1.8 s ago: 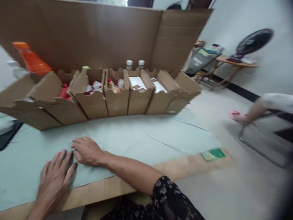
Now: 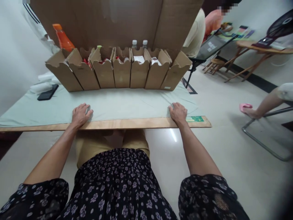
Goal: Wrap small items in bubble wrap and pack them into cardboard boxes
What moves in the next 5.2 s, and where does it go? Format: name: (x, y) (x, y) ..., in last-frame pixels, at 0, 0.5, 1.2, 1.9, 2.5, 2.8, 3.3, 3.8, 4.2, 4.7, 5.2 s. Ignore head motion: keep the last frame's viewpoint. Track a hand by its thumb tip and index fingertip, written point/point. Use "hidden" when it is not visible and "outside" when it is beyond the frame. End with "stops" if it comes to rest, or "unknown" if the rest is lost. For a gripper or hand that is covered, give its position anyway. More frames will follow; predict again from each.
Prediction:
bubble wrap sheet: hidden hidden hidden hidden hidden hidden (176, 51) (131, 95) (129, 98) (126, 100) (128, 101)
left hand: (90, 111)/(89, 107) (92, 111)/(91, 108) (92, 111)/(91, 109) (143, 101)/(146, 98) (145, 103)/(148, 100) (145, 103)/(148, 100) (146, 98)/(148, 96) (131, 93)/(129, 92) (126, 100)/(128, 93) (126, 100)/(132, 97) (126, 102)/(133, 98)
right hand: (170, 107)/(172, 105) (171, 107)/(173, 104) (173, 107)/(173, 105) (187, 90)/(182, 89) (178, 75)/(177, 75) unknown

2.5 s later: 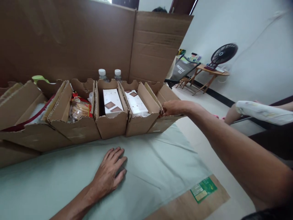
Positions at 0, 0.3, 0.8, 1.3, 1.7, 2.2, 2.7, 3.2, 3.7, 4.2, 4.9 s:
bubble wrap sheet: hidden hidden (174, 129) (82, 207) (78, 209) outside outside (68, 207) stops
left hand: (121, 168)/(127, 159) (122, 168)/(126, 160) (122, 166)/(125, 157) (83, 189)/(89, 158) (77, 198)/(89, 158) (75, 207)/(92, 181) outside/(94, 183) (65, 173)/(74, 158) (98, 196)/(106, 189) (96, 195)/(106, 189) (40, 186)/(76, 162)

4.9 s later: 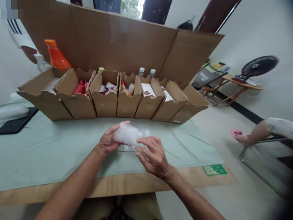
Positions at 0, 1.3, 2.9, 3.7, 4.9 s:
bubble wrap sheet: (128, 134) (131, 136) (128, 140) (133, 144) hidden
bubble wrap sheet: hidden hidden hidden (118, 129) (129, 137)
left hand: (121, 124)/(130, 123) (119, 136)/(123, 128) (129, 148)/(137, 146) (118, 133)/(127, 120) (114, 136)/(113, 126)
right hand: (141, 150)/(137, 149) (150, 130)/(150, 134) (144, 96)/(147, 96) (142, 139)/(139, 131) (152, 127)/(151, 132)

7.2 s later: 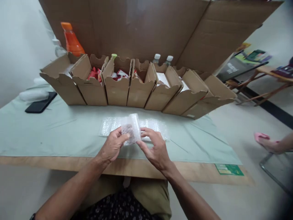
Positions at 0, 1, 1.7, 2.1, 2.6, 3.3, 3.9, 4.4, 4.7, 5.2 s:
bubble wrap sheet: (114, 76) (114, 76) (114, 76) (115, 76) (134, 105) (132, 145) (134, 158) (137, 178) (131, 175) (138, 207)
left hand: (134, 132)/(134, 128) (111, 135)/(112, 132) (135, 143)/(135, 129) (136, 142)/(135, 129) (123, 124)/(130, 120) (120, 139)/(128, 125) (129, 154)/(130, 136) (124, 182)/(135, 168) (113, 177)/(124, 167) (124, 209)/outside
right hand: (138, 138)/(140, 138) (151, 132)/(156, 120) (118, 74)/(111, 72) (117, 71)/(115, 69) (146, 111)/(143, 112) (144, 152)/(142, 142) (142, 160)/(144, 141) (160, 148)/(159, 142) (165, 147)/(162, 144) (142, 162)/(140, 149)

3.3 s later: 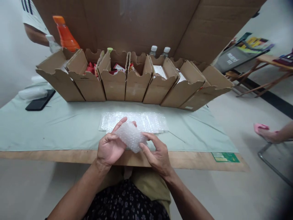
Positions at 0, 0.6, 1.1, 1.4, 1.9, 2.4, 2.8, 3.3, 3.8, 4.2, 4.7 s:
bubble wrap sheet: (131, 136) (133, 148) (136, 166) (131, 163) (137, 189) (137, 127) (134, 122) (132, 120) stops
bubble wrap sheet: hidden hidden hidden hidden hidden hidden hidden hidden hidden (90, 62) (129, 132)
left hand: (119, 130)/(127, 118) (128, 145)/(129, 129) (124, 169)/(134, 157) (114, 165)/(123, 157) (123, 190)/(140, 200) (108, 126)/(115, 122) (126, 131)/(129, 120) (132, 133)/(133, 121) (130, 131)/(132, 120) (130, 131)/(131, 116) (132, 139)/(122, 122)
right hand: (142, 142)/(140, 132) (140, 149)/(143, 133) (158, 139)/(157, 134) (163, 138)/(160, 135) (141, 152)/(139, 140) (175, 127)/(174, 125) (155, 123)/(152, 117) (107, 61)/(105, 62) (88, 70)/(92, 70) (106, 54)/(106, 58) (142, 134)/(138, 135)

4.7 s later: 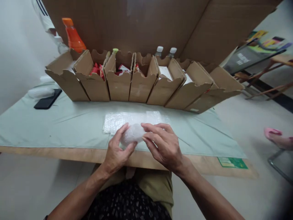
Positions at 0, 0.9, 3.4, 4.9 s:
bubble wrap sheet: (133, 134) (136, 152) (141, 123) hidden
bubble wrap sheet: hidden hidden (59, 34) (134, 128)
left hand: (135, 141)/(126, 124) (134, 149)/(135, 145) (68, 36)/(64, 38) (134, 127)/(131, 116)
right hand: (146, 137)/(143, 137) (156, 148)/(151, 143) (150, 127)/(148, 120) (155, 129)/(153, 124)

